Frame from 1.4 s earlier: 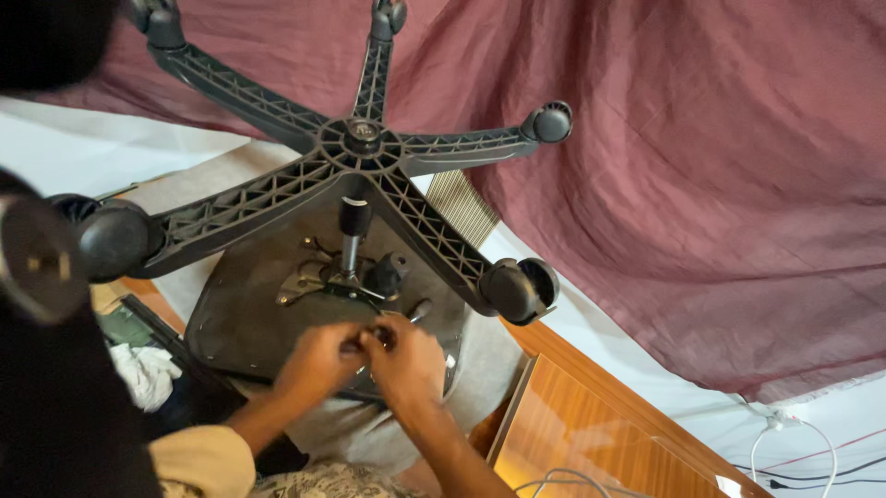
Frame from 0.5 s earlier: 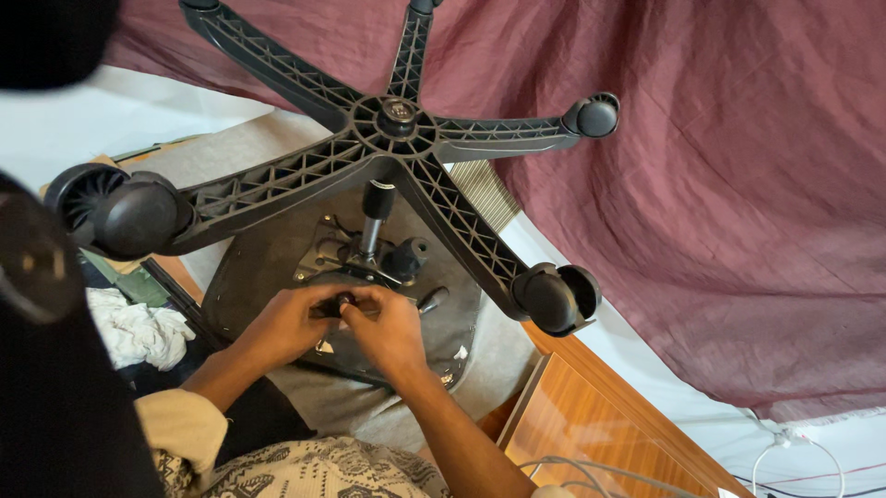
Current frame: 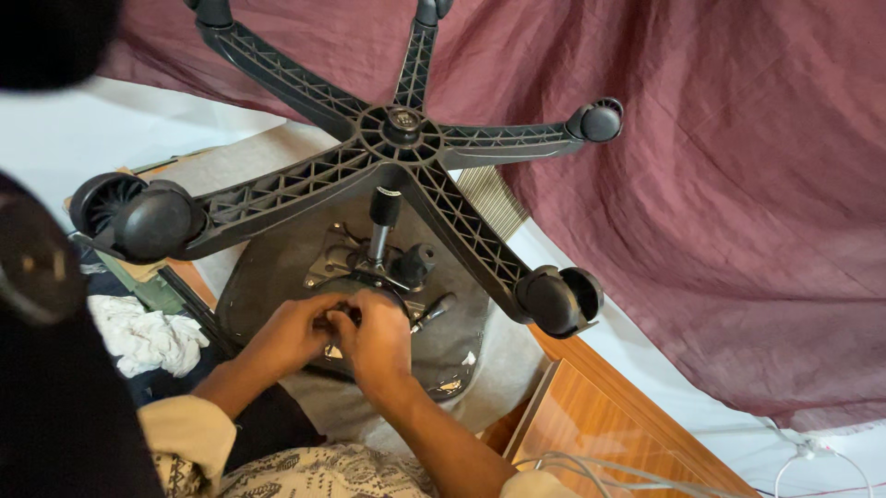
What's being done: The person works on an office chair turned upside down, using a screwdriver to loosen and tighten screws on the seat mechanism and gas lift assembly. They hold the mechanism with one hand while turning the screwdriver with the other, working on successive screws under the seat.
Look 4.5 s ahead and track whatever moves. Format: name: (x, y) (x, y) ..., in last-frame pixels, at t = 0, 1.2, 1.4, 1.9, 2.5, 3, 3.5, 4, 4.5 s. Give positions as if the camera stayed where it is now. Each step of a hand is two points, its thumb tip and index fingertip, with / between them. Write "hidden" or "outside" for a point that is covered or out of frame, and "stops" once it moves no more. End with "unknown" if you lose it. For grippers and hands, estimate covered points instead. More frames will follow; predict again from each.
left hand: (336, 330)/(352, 299) (341, 328)/(343, 287) (338, 333)/(353, 272) (330, 314)/(334, 277) (327, 317)/(340, 276) (319, 317)/(336, 275) (330, 319)/(343, 283) (337, 325)/(346, 286) (335, 331)/(345, 274)
right hand: (331, 311)/(349, 307) (322, 318)/(339, 308) (328, 315)/(323, 299) (312, 303)/(320, 299) (315, 313)/(327, 305) (308, 313)/(317, 297) (326, 315)/(327, 298) (335, 315)/(342, 296) (328, 313)/(335, 291)

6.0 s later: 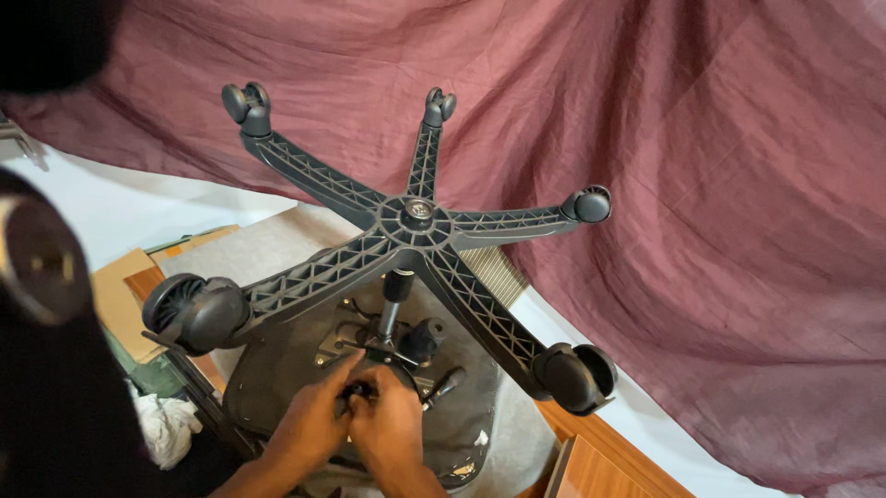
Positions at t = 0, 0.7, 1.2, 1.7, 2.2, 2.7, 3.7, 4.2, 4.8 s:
left hand: (352, 408)/(361, 345) (339, 403)/(351, 349) (343, 414)/(343, 345) (349, 416)/(354, 350) (340, 411)/(345, 362) (345, 407)/(345, 393) (347, 419)/(364, 371) (366, 425)/(373, 374) (367, 416)/(370, 375)
right hand: (354, 396)/(356, 381) (343, 397)/(349, 378) (338, 402)/(340, 384) (343, 401)/(351, 375) (332, 407)/(347, 388) (336, 410)/(355, 385) (354, 399)/(384, 343) (359, 410)/(380, 352) (361, 398)/(373, 363)

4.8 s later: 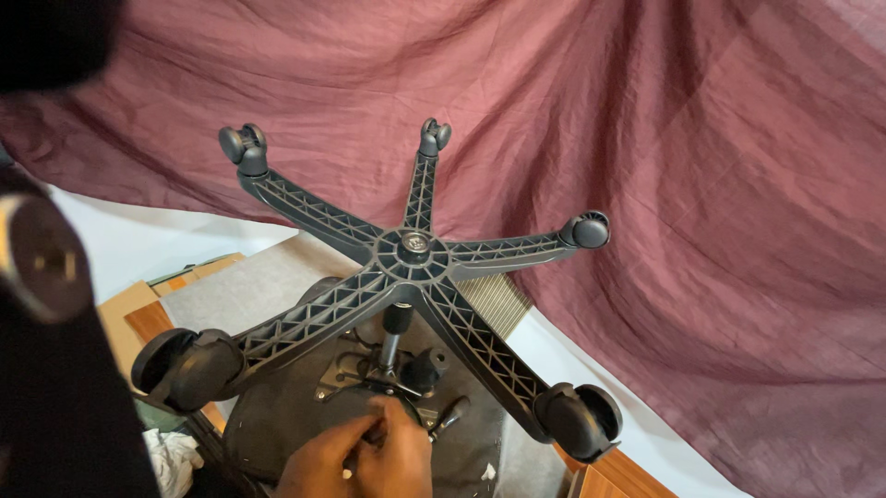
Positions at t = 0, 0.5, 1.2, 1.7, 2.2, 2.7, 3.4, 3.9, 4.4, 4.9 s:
small black plastic part: (368, 440) (350, 433) (356, 428) (354, 424) (364, 429) (361, 423) (358, 424) stops
left hand: (367, 459)/(370, 416) (349, 442)/(346, 423) (350, 446)/(354, 408) (342, 434)/(356, 418) (359, 444)/(370, 395) (365, 435)/(377, 397) (366, 438)/(374, 385) (365, 434)/(368, 403) (367, 435)/(365, 381) (371, 438)/(362, 388)
right hand: (360, 441)/(372, 403) (345, 440)/(364, 422) (352, 429)/(358, 402) (346, 422)/(353, 406) (367, 433)/(383, 382) (358, 425)/(370, 403) (357, 411)/(365, 404) (357, 413)/(360, 415) (360, 419)/(361, 422) (368, 419)/(377, 419)

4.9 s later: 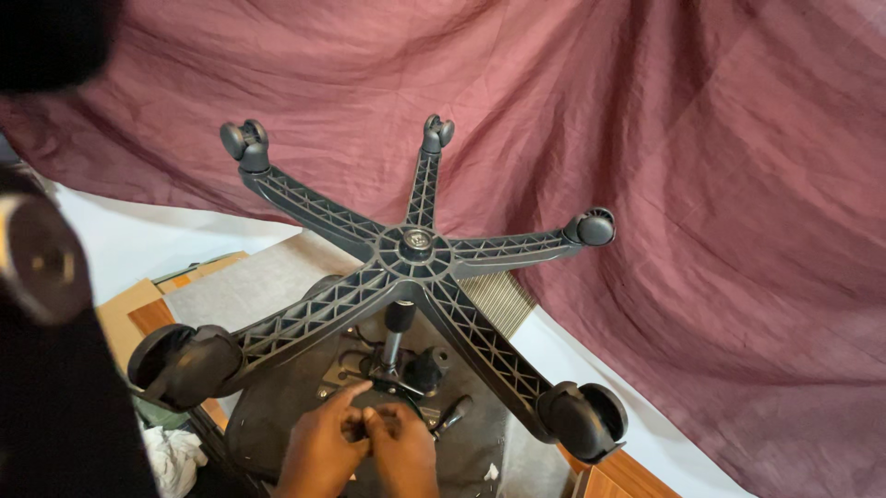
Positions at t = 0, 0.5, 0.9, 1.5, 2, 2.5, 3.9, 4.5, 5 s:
left hand: (372, 437)/(364, 386) (358, 431)/(358, 388) (365, 444)/(358, 383) (363, 450)/(364, 407) (367, 446)/(359, 399) (364, 435)/(361, 393) (362, 448)/(362, 370) (361, 445)/(372, 402) (362, 450)/(366, 406)
right hand: (369, 418)/(378, 418) (356, 423)/(372, 409) (357, 421)/(369, 411) (353, 430)/(358, 426) (351, 426)/(355, 433) (354, 420)/(355, 424) (364, 430)/(368, 410) (352, 438)/(364, 433) (350, 429)/(362, 415)

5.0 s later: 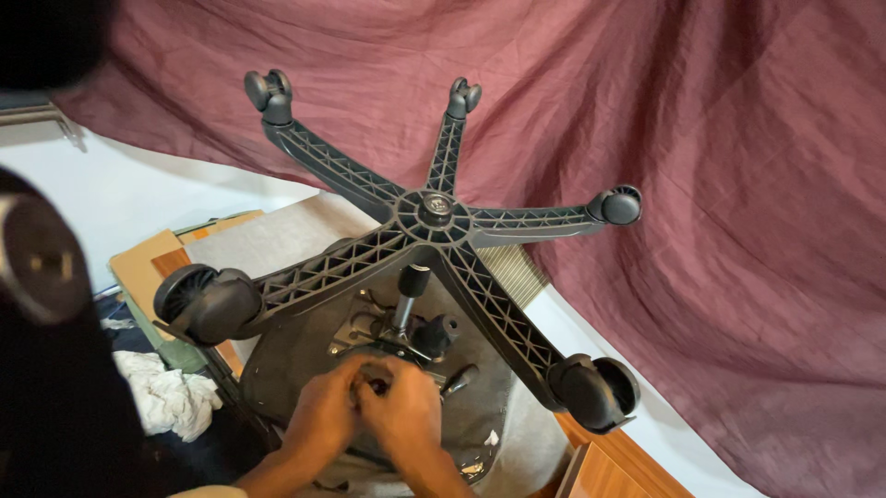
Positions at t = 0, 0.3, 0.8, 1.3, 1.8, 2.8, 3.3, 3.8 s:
small black plastic part: (371, 387) (376, 391) (371, 393) (373, 399) (367, 397) (368, 406) stops
left hand: (371, 403)/(378, 363) (378, 388)/(376, 350) (363, 396)/(379, 355) (372, 414)/(375, 345) (367, 410)/(373, 338) (373, 414)/(373, 356) (368, 411)/(371, 389) (372, 414)/(383, 390)
right hand: (361, 383)/(373, 371) (368, 391)/(374, 376) (365, 388)/(371, 386) (367, 404)/(365, 385) (372, 404)/(367, 383) (362, 406)/(385, 408) (362, 409)/(379, 403) (371, 401)/(386, 401)

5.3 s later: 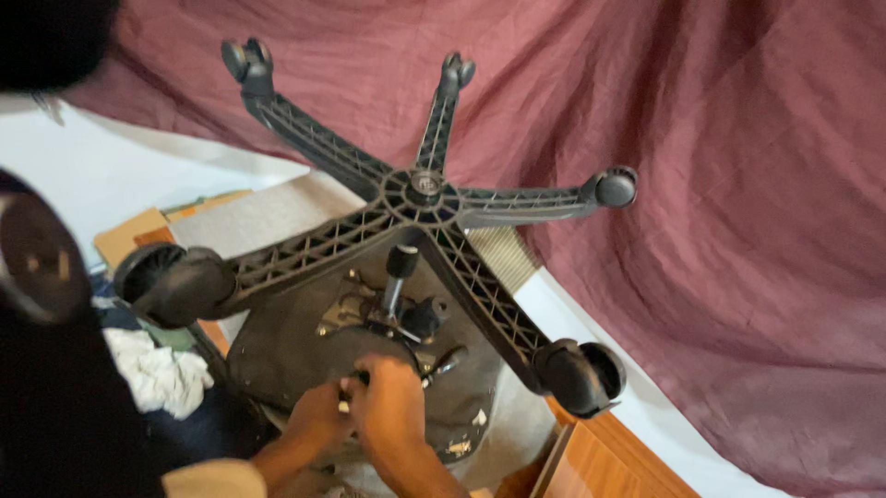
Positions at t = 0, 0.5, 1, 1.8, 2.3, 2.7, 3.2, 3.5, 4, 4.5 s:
left hand: (360, 406)/(350, 395) (348, 395)/(344, 398) (350, 381)/(342, 409) (355, 393)/(345, 404) (349, 395)/(339, 415) (345, 407)/(348, 401) (361, 416)/(354, 406) (370, 398)/(369, 392) (368, 422)/(368, 409) (372, 424)/(380, 396)
right hand: (346, 379)/(357, 368) (358, 389)/(347, 377) (336, 376)/(364, 377) (355, 369)/(372, 374) (346, 391)/(350, 376) (361, 376)/(386, 390) (330, 398)/(357, 383) (353, 368)/(380, 383) (340, 399)/(348, 385) (347, 398)/(351, 379)

